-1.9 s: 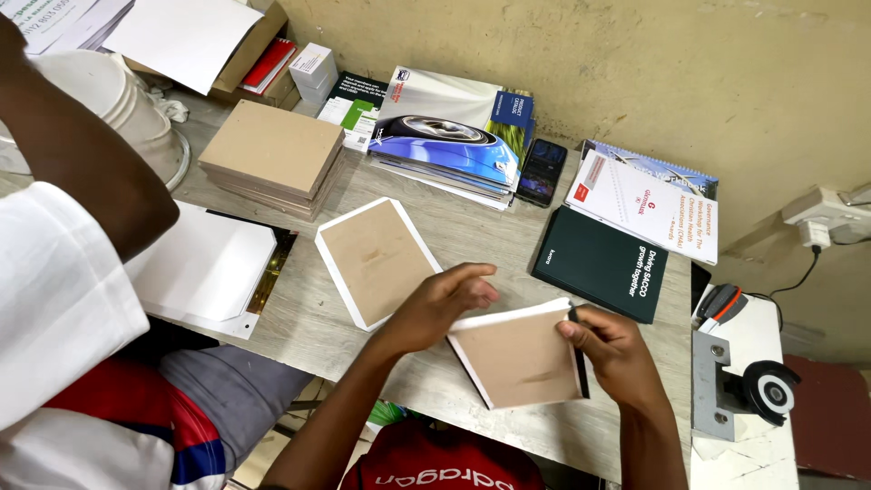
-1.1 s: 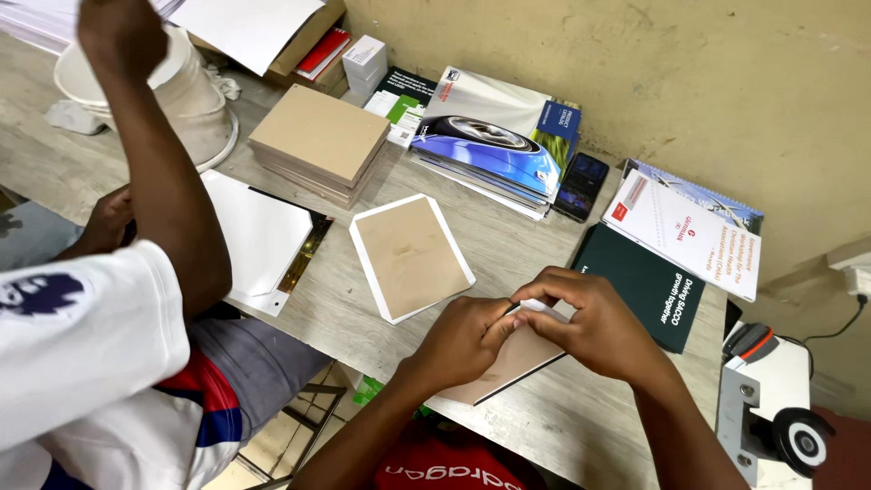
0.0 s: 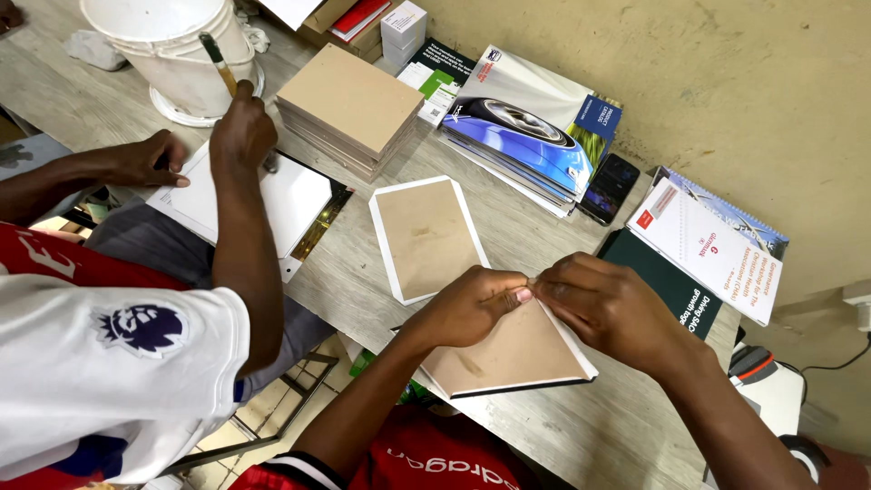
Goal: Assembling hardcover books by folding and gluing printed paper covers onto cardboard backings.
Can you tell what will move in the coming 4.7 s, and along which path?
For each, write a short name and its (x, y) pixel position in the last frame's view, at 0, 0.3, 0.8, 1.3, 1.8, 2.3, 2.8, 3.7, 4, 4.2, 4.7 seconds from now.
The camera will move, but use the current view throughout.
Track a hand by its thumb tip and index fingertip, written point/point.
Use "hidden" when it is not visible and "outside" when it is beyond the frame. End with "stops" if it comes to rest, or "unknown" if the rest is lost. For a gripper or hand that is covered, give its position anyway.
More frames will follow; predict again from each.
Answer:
cardboard book cover with dark green paper: (504, 347) (503, 344) (499, 334) (492, 338) (494, 357) (503, 369) (520, 392) stops
left hand: (522, 289)/(508, 314) (514, 280)/(521, 307) (516, 269)/(513, 302) (506, 273)/(489, 302) (486, 272)/(481, 292) (480, 291)/(494, 301) (505, 307)/(507, 321) (519, 335)/(522, 328) (533, 339)/(552, 318) (535, 344)/(544, 327) (556, 350)/(554, 332)
right hand: (538, 299)/(534, 300) (542, 299)/(532, 291) (545, 320)/(546, 321) (537, 324)/(538, 323) (561, 338)/(562, 288) (588, 354)/(579, 342) (585, 357)/(580, 350) (582, 352)/(580, 348) (554, 342)/(572, 333) (554, 344)/(566, 337) (556, 345)/(563, 327)

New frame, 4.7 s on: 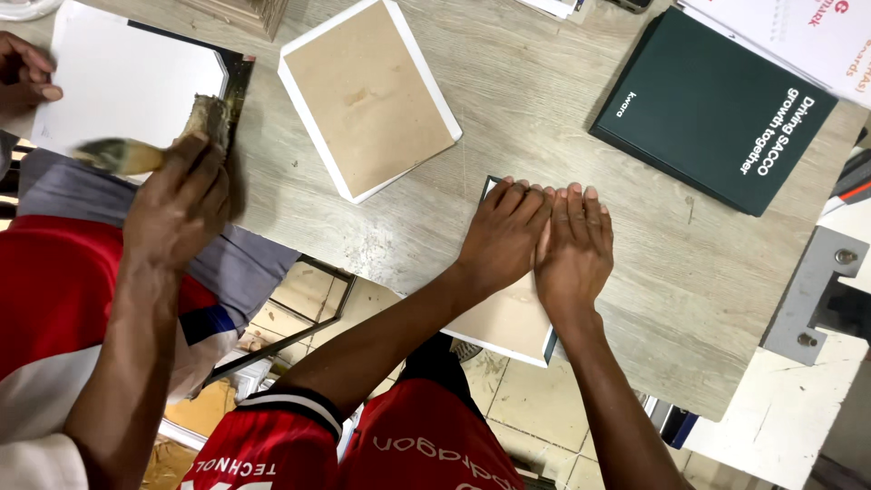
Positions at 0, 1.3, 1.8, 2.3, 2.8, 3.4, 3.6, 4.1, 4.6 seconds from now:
cardboard book cover with dark green paper: (514, 276) (516, 279) (513, 281) (516, 275) (516, 280) (512, 273) (510, 276) (524, 300) (543, 278)
left hand: (551, 223)/(550, 198) (536, 251)/(522, 201) (530, 248)/(513, 192) (517, 244)/(504, 194) (515, 245)/(499, 192) (524, 244)/(501, 184) (530, 239)/(505, 182) (536, 263)/(517, 191) (496, 243)/(451, 199)
right hand: (551, 216)/(559, 191) (546, 235)/(551, 197) (557, 237)/(538, 202) (585, 249)/(565, 213) (608, 265)/(588, 227) (579, 177)/(564, 216) (580, 248)/(574, 280) (583, 368)/(569, 363) (583, 392)/(598, 350)

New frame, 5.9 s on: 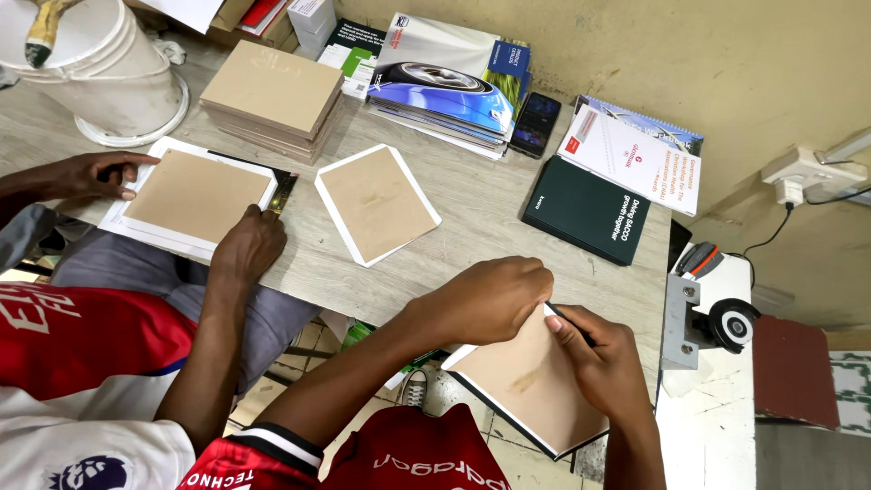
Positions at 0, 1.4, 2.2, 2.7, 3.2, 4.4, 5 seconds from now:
cardboard book cover with dark green paper: (538, 378) (550, 388) (552, 391) (549, 384) (529, 370) (458, 259) (451, 269)
left hand: (532, 299)/(530, 304) (541, 306)/(533, 314) (536, 311)/(537, 323) (539, 300)/(532, 324) (533, 305)/(543, 318) (455, 228)/(450, 253) (450, 210)/(458, 228)
right hand: (552, 320)/(538, 316) (552, 328)/(542, 331) (550, 335)/(548, 349) (555, 331)/(542, 332) (547, 333)/(542, 348) (462, 223)/(449, 204) (456, 205)/(467, 207)

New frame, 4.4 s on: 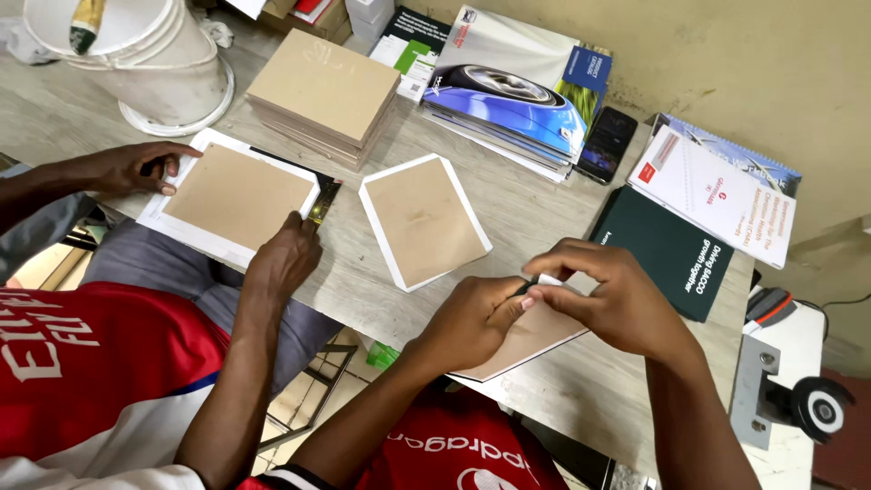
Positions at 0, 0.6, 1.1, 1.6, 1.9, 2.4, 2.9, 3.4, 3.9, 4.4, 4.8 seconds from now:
cardboard book cover with dark green paper: (528, 331) (518, 340) (508, 325) (526, 317) (519, 331) (516, 338) (530, 340) (542, 336) (541, 342) stops
left hand: (527, 290)/(517, 319) (522, 266)/(528, 289) (508, 255)/(513, 281) (484, 233)/(464, 271) (501, 241)/(474, 272) (504, 260)/(507, 281) (520, 260)/(523, 275) (519, 273)/(523, 272) (535, 292)/(539, 285) (550, 300)/(552, 285) (556, 306)/(561, 284)
right hand: (539, 291)/(525, 266) (533, 268)/(547, 273) (534, 273)/(527, 266) (568, 345)/(572, 366) (600, 342)/(578, 326) (599, 332)/(591, 320) (593, 309)/(590, 303) (596, 295)/(595, 288) (565, 296)/(578, 278) (562, 298)/(568, 290) (563, 298)/(570, 278)

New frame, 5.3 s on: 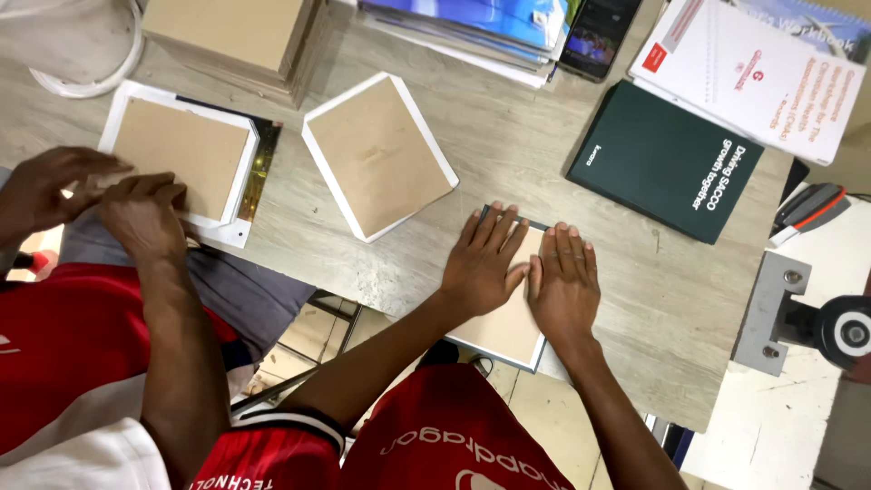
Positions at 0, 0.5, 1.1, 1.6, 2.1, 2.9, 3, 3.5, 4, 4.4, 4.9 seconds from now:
cardboard book cover with dark green paper: (512, 290) (512, 287) (506, 287) (510, 286) (507, 288) (500, 291) (502, 291) (503, 295) (503, 292) (509, 294) (698, 186)
left hand: (527, 268)/(525, 224) (523, 265)/(509, 220) (519, 267)/(505, 216) (523, 264)/(500, 217) (523, 267)/(496, 220) (514, 268)/(502, 218) (518, 267)/(505, 212) (525, 265)/(516, 223) (513, 259)/(505, 221) (510, 258)/(490, 224) (588, 167)/(592, 156)
right hand: (534, 256)/(548, 231) (560, 234)/(589, 254) (542, 238)/(570, 258) (505, 216)/(544, 231) (560, 233)/(593, 253) (524, 234)/(525, 224) (528, 233)/(526, 225) (543, 236)/(538, 235) (567, 325)/(549, 353) (536, 367)/(528, 364) (848, 175)/(841, 172)

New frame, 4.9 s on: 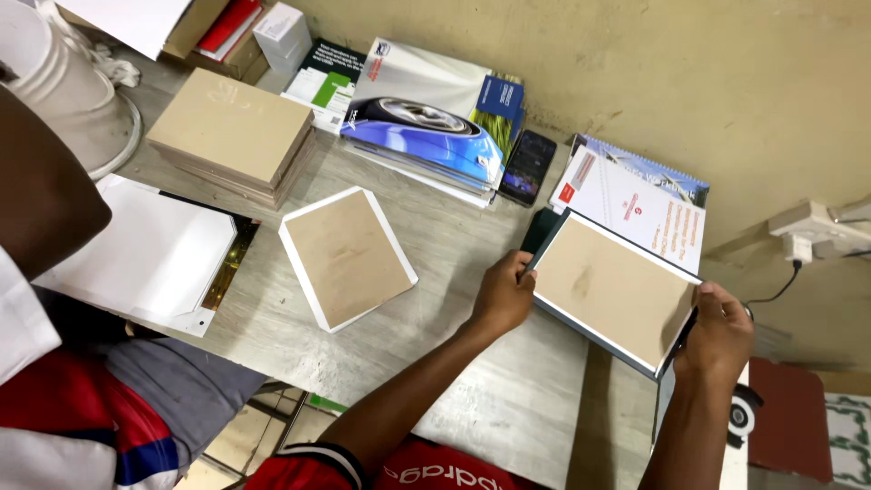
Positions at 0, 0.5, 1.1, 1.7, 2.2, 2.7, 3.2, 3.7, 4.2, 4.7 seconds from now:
cardboard book cover with dark green paper: (612, 290) (587, 277) stops
cardboard book cover with white paper flaps: (347, 257) (347, 257) (347, 257) (366, 249) (392, 253) (461, 388) (464, 406) (468, 366) (473, 370) (467, 367)
left hand: (531, 272)/(534, 263) (429, 248)/(410, 226) (259, 261)/(261, 261) (330, 287)/(324, 286) (385, 287)/(376, 274) (428, 348)/(415, 270) (440, 356)/(440, 346) (452, 308)/(445, 304) (471, 345)/(443, 306) (471, 348)/(445, 309)
right hand: (706, 287)/(702, 284) (640, 312)/(647, 300) (438, 310)/(432, 302) (449, 298)/(445, 292) (442, 244)/(463, 226) (500, 372)/(480, 356) (510, 389)/(514, 388) (511, 360)/(517, 329) (526, 248)/(534, 210) (508, 306)/(509, 283)

